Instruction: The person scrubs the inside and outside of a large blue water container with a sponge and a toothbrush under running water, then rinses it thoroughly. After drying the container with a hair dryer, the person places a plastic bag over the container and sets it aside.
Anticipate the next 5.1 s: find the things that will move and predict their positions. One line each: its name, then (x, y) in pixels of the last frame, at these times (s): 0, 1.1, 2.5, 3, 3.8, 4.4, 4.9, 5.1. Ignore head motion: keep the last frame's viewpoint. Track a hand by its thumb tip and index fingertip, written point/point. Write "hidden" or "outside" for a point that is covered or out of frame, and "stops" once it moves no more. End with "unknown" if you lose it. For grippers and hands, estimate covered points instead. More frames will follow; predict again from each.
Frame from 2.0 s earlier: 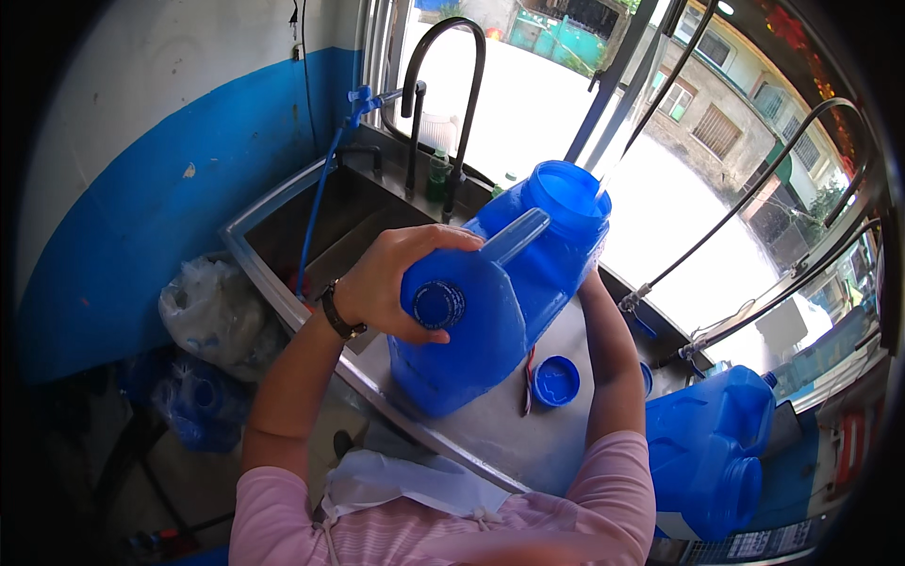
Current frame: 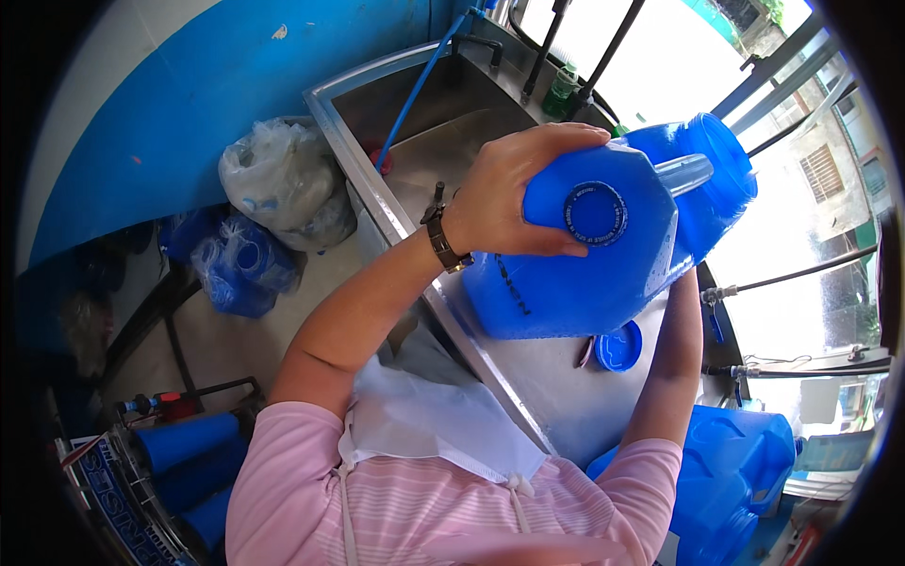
blue water container with black lettering: (601, 238) (603, 224) (399, 91) (492, 39) (554, 169) (658, 242) (657, 233) (662, 235)
left hand: (576, 257)/(599, 136) (489, 238)/(480, 160) (325, 10)/outside outside (366, 182)/(380, 189) (445, 142)/(450, 45) (434, 132)/(445, 53) (431, 130)/(446, 54)
right hand: (673, 225)/(677, 215) (741, 238)/(742, 225) (444, 179)/(443, 171) (513, 180)/(502, 166) (610, 99)/(637, 99) (576, 244)/(578, 234) (569, 223)/(574, 212) (575, 227)/(579, 214)

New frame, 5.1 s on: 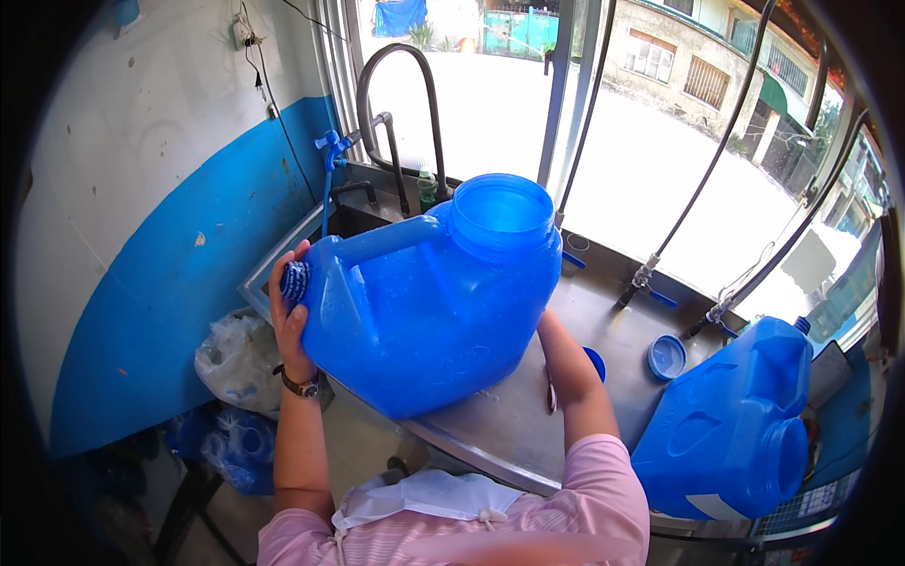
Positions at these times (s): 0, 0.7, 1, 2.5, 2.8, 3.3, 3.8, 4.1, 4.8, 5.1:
blue water container with black lettering: (427, 304) (452, 291) (461, 289) (488, 292) (506, 316) stops
blue water container with white label: (728, 422) (728, 422) (728, 422) (728, 422) (728, 422) (728, 422) (736, 435) (745, 444) (742, 454) (742, 454)
left hand: (296, 309)/(291, 249) (303, 288)/(303, 231) (304, 286)/(304, 232) (389, 342)/(411, 343) (411, 373)/(427, 374) (449, 488)/(458, 485) (572, 497)/(582, 482) (579, 420)/(590, 392) (644, 364)/(656, 356) (683, 402)/(691, 395)
right hand: (491, 302)/(491, 289) (499, 319)/(497, 301) (529, 270)/(531, 249) (589, 337)/(599, 307) (520, 432)/(556, 391) (625, 514)/(677, 499) (747, 488)/(794, 480) (757, 500)/(800, 488) (724, 549)/(770, 536) outside

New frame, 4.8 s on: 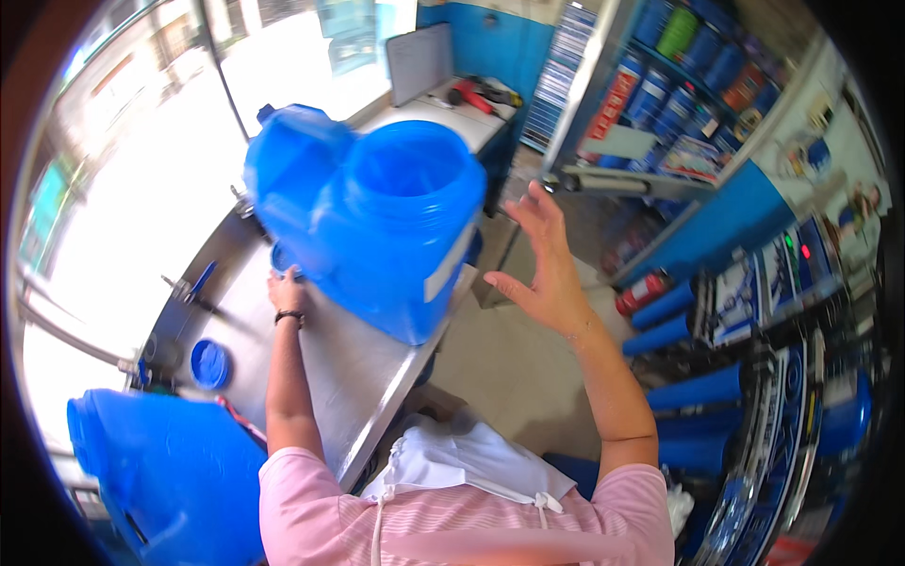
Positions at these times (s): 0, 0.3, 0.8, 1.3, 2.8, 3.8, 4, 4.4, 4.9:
blue printed plastic shrink seal: hidden hidden hidden (729, 488) (727, 488) (556, 232) (543, 197) (485, 173) (477, 164)
metal-framed glass door with PULL sign: (629, 156) (629, 156) (629, 156) (629, 156) (629, 156) (629, 156) (632, 157) (617, 118) (607, 102)
left hand: (288, 286)/(286, 269) (280, 310)/(275, 298) (587, 425)/(597, 426) (618, 447)/(625, 449) (623, 448)/(628, 450) (555, 228)/(549, 226) (541, 195)/(533, 193) (484, 172)/(477, 169) (478, 164)/(476, 171)
right hand: (487, 284)/(506, 212) (565, 409)/(571, 384) (703, 492)/(707, 489) (717, 493)/(717, 495) (717, 489)/(719, 502) (570, 214)/(562, 211) (561, 207)/(553, 202) (545, 149)/(538, 135) (540, 113)/(536, 105)

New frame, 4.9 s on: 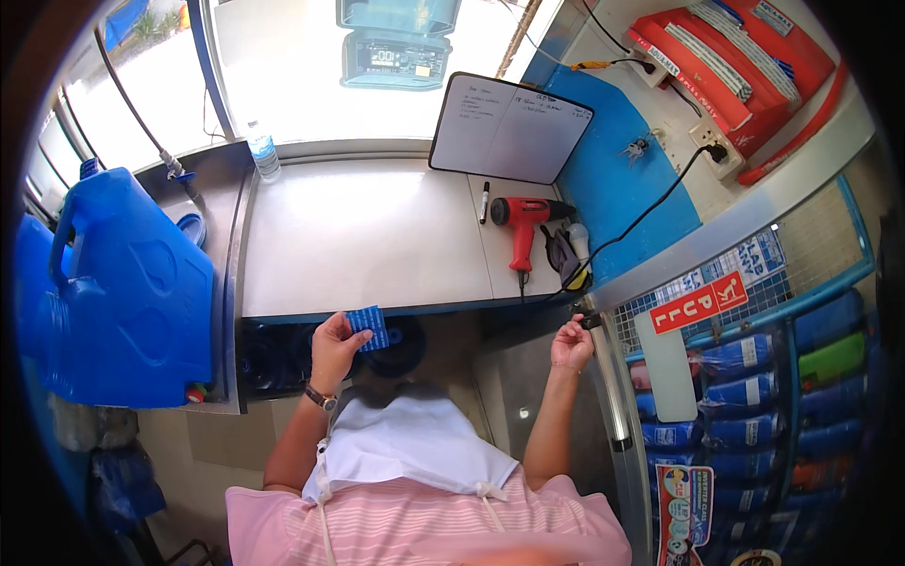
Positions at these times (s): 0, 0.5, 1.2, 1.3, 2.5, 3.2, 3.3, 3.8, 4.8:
blue printed plastic shrink seal: (368, 328) (347, 319) (193, 414) (193, 413) (191, 408) (192, 403) (192, 405) (196, 441) (206, 430)
red and black heat gun: (525, 219) (522, 215) (473, 218) (433, 235) (283, 354) (251, 356) (248, 359) (269, 391) (282, 406)
metal-framed glass door with PULL sign: (672, 389) (693, 359) stops
left hand: (368, 330)/(355, 336) (345, 323)/(336, 319) (197, 408)/(201, 418) (197, 401)/(202, 412) (212, 375)/(196, 396) (215, 374)/(200, 382) (216, 379)/(199, 386) (214, 412)/(203, 415) (194, 408)/(203, 407)
right hand: (578, 326)/(590, 311) (505, 234)/(536, 217) (471, 271)/(462, 238) (446, 294)/(429, 256) (335, 404)/(306, 375) (289, 398)/(272, 366) (284, 400)/(269, 369) (306, 416)/(296, 405) (326, 427)/(313, 415)

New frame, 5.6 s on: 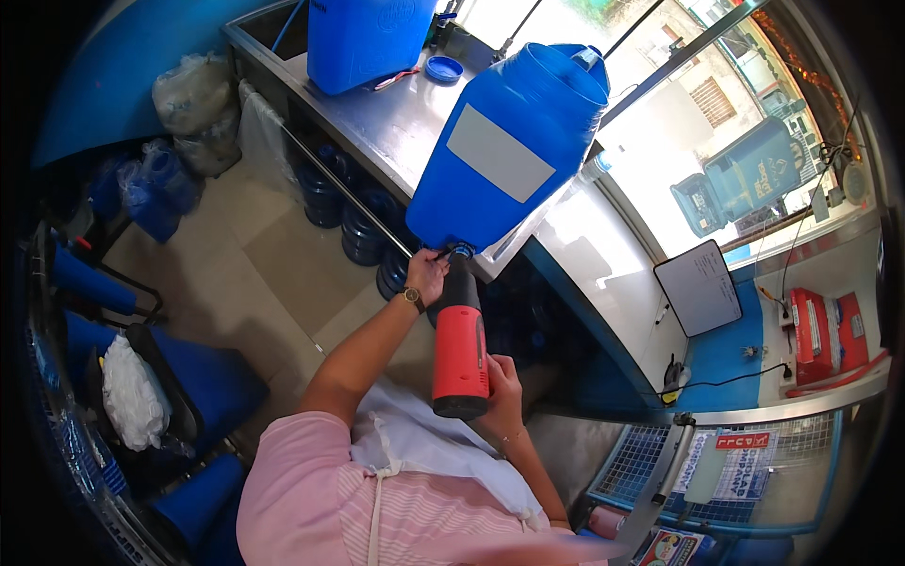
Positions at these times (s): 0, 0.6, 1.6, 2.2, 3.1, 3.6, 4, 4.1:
red and black heat gun: (460, 347) (446, 355) (495, 341) (546, 309) (643, 325) (670, 350) stops
left hand: (435, 250)/(443, 248) (434, 250)/(450, 251) (390, 298)/(396, 293) (395, 313)/(401, 306) (396, 257)/(413, 255) (410, 248)/(432, 252) (407, 259)/(425, 258) (409, 268)/(423, 266)
right hand: (467, 386)/(481, 351) (457, 396)/(471, 359) (492, 381)/(501, 360) (541, 348)/(539, 334) (628, 343)/(643, 334) (664, 316)/(678, 304) (619, 182)/(636, 151) (603, 116)/(614, 77)

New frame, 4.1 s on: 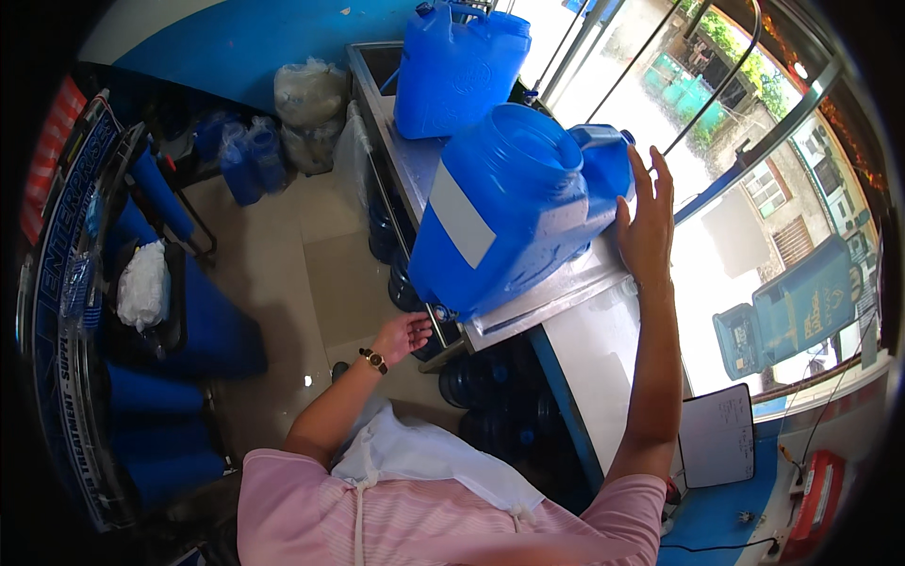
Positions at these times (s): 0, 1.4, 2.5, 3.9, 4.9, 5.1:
clear plastic bag: hidden hidden (353, 161) (331, 197) (324, 207) (324, 205)
left hand: (410, 313)/(425, 317) (413, 248)/(428, 243) (368, 181)/(365, 183) (328, 175)/(330, 178) (302, 162)/(307, 165) (302, 170)/(309, 173)
right hand: (619, 203)/(626, 153) (588, 136)/(625, 125) (345, 196)/(354, 193) (336, 207)/(378, 200) (360, 207)/(372, 206) (366, 212)/(373, 216)

